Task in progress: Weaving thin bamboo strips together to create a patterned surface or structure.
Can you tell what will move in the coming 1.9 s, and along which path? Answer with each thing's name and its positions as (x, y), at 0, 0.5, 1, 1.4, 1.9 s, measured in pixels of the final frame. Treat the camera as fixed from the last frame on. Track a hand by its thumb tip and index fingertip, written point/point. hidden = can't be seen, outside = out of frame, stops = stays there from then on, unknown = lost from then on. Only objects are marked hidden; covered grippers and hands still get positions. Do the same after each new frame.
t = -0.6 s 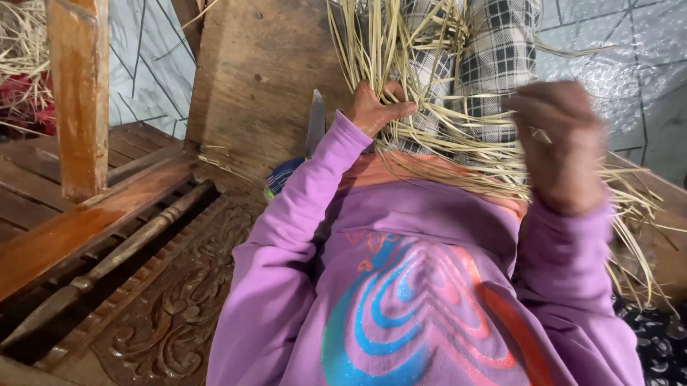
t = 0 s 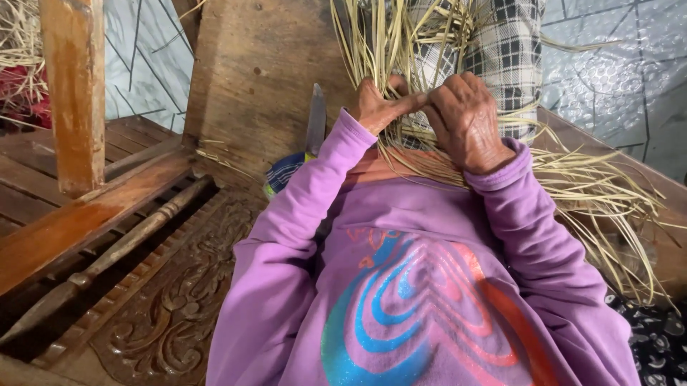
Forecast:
left hand: (413, 97)/(388, 95) (403, 85)/(388, 83) (417, 101)/(404, 101) (419, 106)/(405, 97) (424, 96)/(409, 105)
right hand: (425, 96)/(436, 109) (518, 225)/(526, 225) (588, 157)/(576, 151) (433, 96)/(445, 109) (439, 104)/(445, 110)

